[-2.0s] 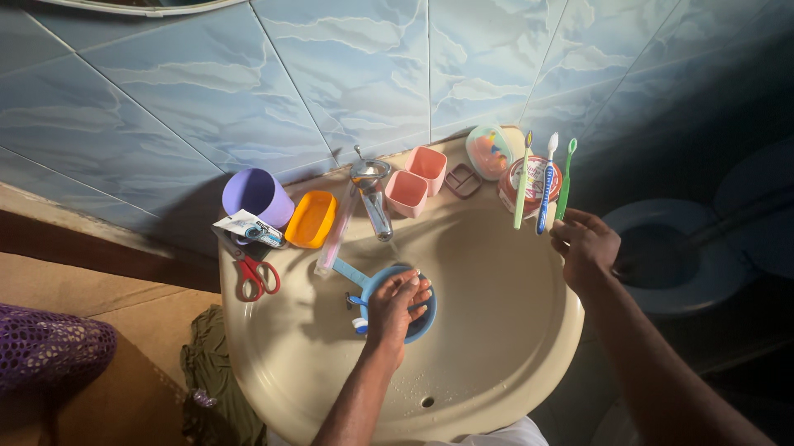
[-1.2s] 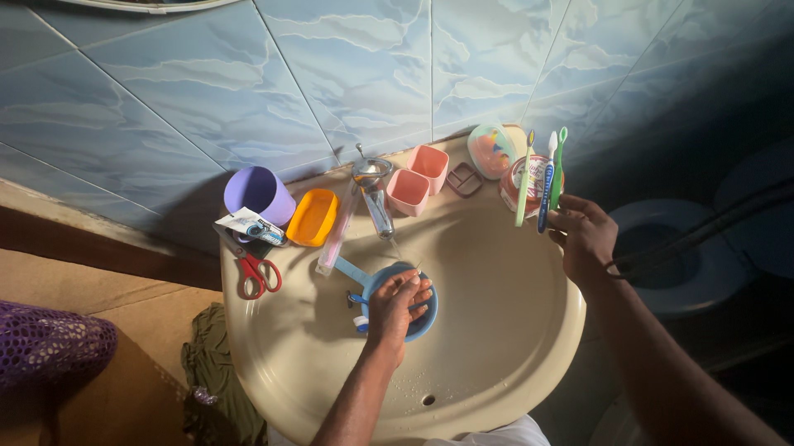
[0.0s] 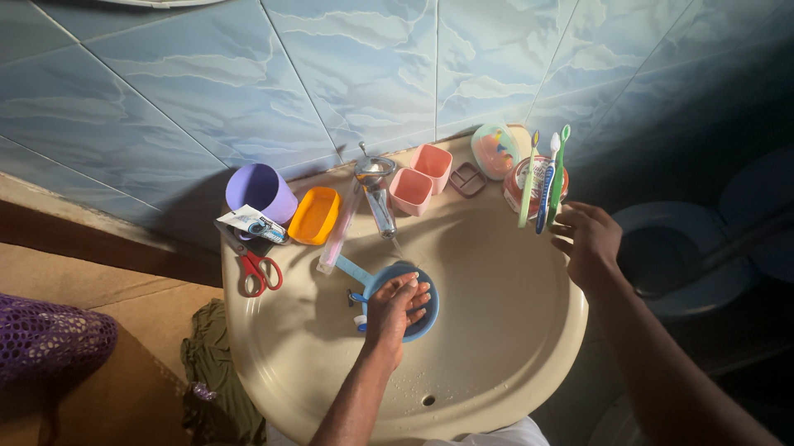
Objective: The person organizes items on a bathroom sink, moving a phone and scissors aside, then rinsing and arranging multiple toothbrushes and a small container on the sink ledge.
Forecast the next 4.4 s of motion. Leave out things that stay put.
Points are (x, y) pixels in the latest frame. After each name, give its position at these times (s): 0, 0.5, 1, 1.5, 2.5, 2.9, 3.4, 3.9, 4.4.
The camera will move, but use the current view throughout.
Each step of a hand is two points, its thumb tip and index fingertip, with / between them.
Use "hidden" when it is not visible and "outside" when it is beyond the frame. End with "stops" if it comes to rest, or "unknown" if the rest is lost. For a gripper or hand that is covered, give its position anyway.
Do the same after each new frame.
white and teal toothbrush: hidden (400, 319) (379, 326) (381, 297) (372, 280) (359, 273) (397, 245) (423, 227) (441, 219)
left hand: (412, 282)/(416, 279) (377, 288)/(380, 288) (344, 299)/(340, 299) (362, 290)/(357, 284) (331, 295)/(335, 295) (320, 301)/(322, 294) (358, 271)/(359, 267) (381, 249)/(382, 247) (404, 237)/(401, 233)
right hand: (569, 210)/(568, 204) (422, 310)/(421, 296) (386, 322)/(385, 316) (400, 311)/(388, 302) (414, 256)/(407, 252) (396, 245)/(393, 243) (433, 221)/(431, 219) (463, 205)/(462, 202) (479, 201)/(480, 199)

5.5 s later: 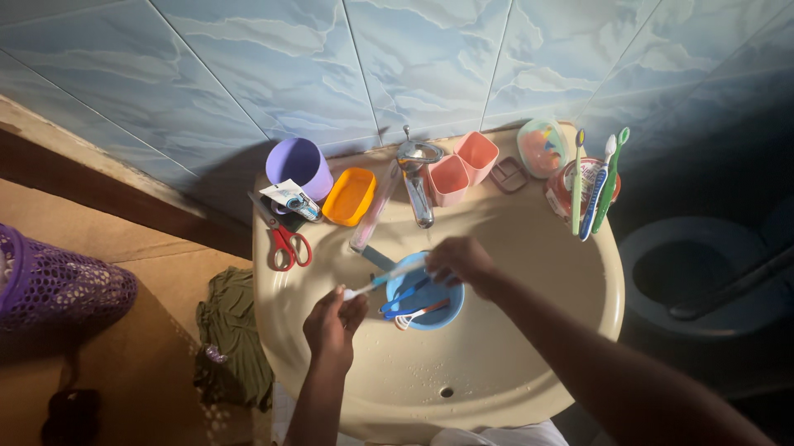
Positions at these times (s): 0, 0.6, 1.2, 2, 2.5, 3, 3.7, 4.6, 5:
white and teal toothbrush: (386, 276) (441, 268) (443, 268) (701, 181) (626, 188) (621, 188) (612, 183) (613, 180) (612, 168)
left hand: (339, 290)/(343, 290) (357, 267)/(373, 265) (444, 270)/(448, 268) (418, 267)/(437, 266) (381, 292)/(399, 295) (387, 289)/(404, 292) (384, 291)/(401, 293) (380, 295)/(397, 296) (376, 295)/(392, 297)
right hand: (432, 258)/(432, 260) (485, 296)/(485, 296) (481, 291)/(475, 295) (669, 207)/(675, 201) (611, 208)/(615, 206) (606, 205)/(611, 203) (598, 201)/(606, 199) (603, 197)/(608, 196) (648, 197)/(661, 200)

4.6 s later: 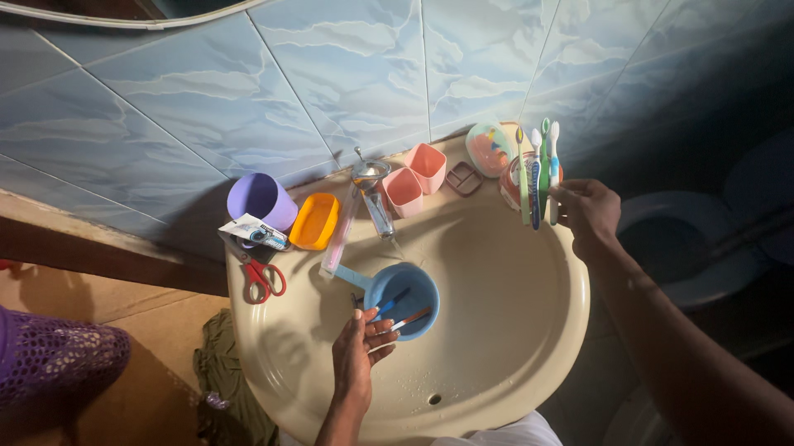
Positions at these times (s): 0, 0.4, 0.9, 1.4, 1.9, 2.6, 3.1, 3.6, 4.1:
orange and white tongue scraper: (408, 321) (408, 321) (408, 321) (407, 327) (420, 270) (392, 271) (397, 271) (383, 260) (407, 237)
left hand: (356, 313)/(376, 311) (353, 314)/(372, 313) (347, 317)/(355, 312) (340, 307)/(347, 303) (366, 287)/(370, 282) (377, 297)/(383, 295) (376, 291)/(372, 285) (359, 282)/(355, 279) (376, 257)/(375, 254)
right hand: (555, 188)/(561, 186) (594, 183)/(607, 184) (409, 318)/(395, 303) (408, 323)/(405, 323) (415, 263)/(414, 263) (397, 237)/(395, 241) (407, 227)/(405, 233) (401, 228)/(400, 223) (428, 208)/(429, 202)

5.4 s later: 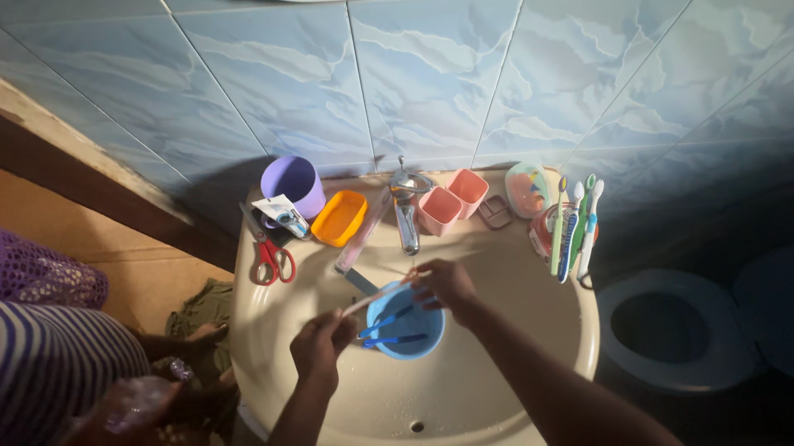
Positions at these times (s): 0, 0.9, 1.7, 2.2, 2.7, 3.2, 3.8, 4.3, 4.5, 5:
orange and white tongue scraper: (380, 294) (459, 335) (459, 316) (483, 302) (660, 212) (609, 221) (606, 223) (603, 218) (599, 220) (591, 216)
left hand: (335, 314)/(339, 315) (385, 327)/(389, 332) (451, 304)/(452, 306) (460, 282)/(460, 278) (416, 283)/(414, 275) (407, 292)/(409, 283) (401, 292)/(405, 285) stops
right hand: (416, 282)/(415, 273) (442, 331)/(442, 323) (464, 335)/(463, 321) (520, 334)/(509, 323) (630, 260)/(630, 249) (590, 260)/(593, 249) (589, 255)/(590, 247) (593, 251)/(594, 240) (591, 252)/(590, 243) (582, 251)/(586, 236)

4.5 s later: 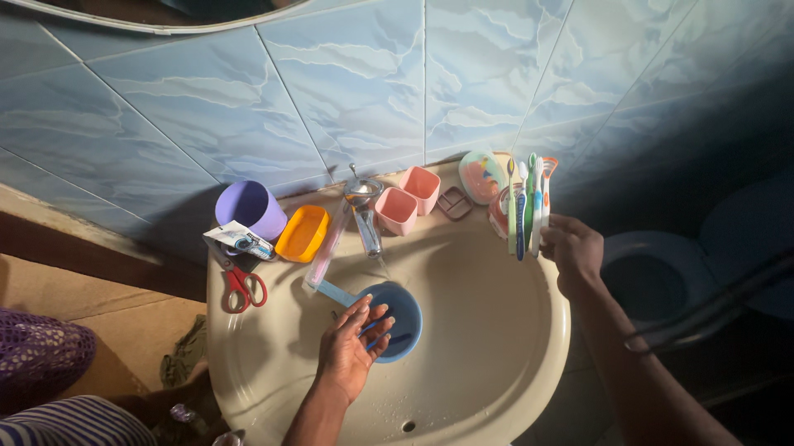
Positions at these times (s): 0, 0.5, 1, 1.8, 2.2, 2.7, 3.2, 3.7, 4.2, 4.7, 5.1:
orange and white tongue scraper: (546, 198) (536, 196) (534, 199) (531, 205) stops
blue toothbrush with lilac head: hidden hidden hidden hidden (359, 335) (367, 343) (371, 311) (369, 299) (355, 291) (378, 264) (408, 244)
left hand: (363, 308)/(369, 298) (362, 309)/(369, 298) (360, 307)/(369, 299) (348, 321)/(350, 321) (328, 340)/(330, 337) (332, 339)/(335, 327) (354, 313)/(353, 305) (361, 315)/(361, 317) (337, 319)/(339, 309) (350, 284)/(350, 280) (378, 258)/(380, 253)
right hand: (547, 230)/(546, 221) (537, 231)/(540, 215) (541, 232)/(543, 218) (390, 334)/(380, 323) (379, 344)/(370, 327) (380, 340)/(382, 330) (390, 307)/(393, 300) (386, 277)/(386, 281) (392, 259)/(385, 262) (420, 241)/(423, 240) (451, 223)/(454, 224)

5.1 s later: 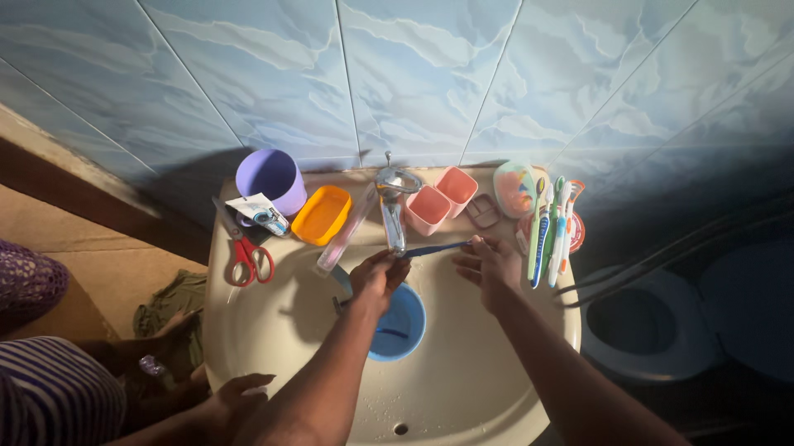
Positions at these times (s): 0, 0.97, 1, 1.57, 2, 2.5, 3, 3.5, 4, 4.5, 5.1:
blue toothbrush with lilac head: (431, 250) (393, 307) (400, 312) (414, 314) (415, 358) (431, 359) (497, 284) (603, 241) (576, 242) (582, 244) (572, 244)
left hand: (391, 257)/(392, 252) (349, 332)/(348, 327) (353, 334)/(353, 327) (373, 326)/(373, 322) (353, 324)/(356, 329) (350, 324)/(349, 328) (353, 328)/(352, 327) (352, 325)/(357, 331) stops
right hand: (478, 237)/(478, 238) (415, 317)/(408, 314) (412, 323)/(405, 320) (430, 354)/(436, 355) (433, 391)/(430, 393) (448, 380)/(448, 380) (522, 330)/(514, 320) (597, 267)/(598, 266) (574, 258)/(575, 257) stops

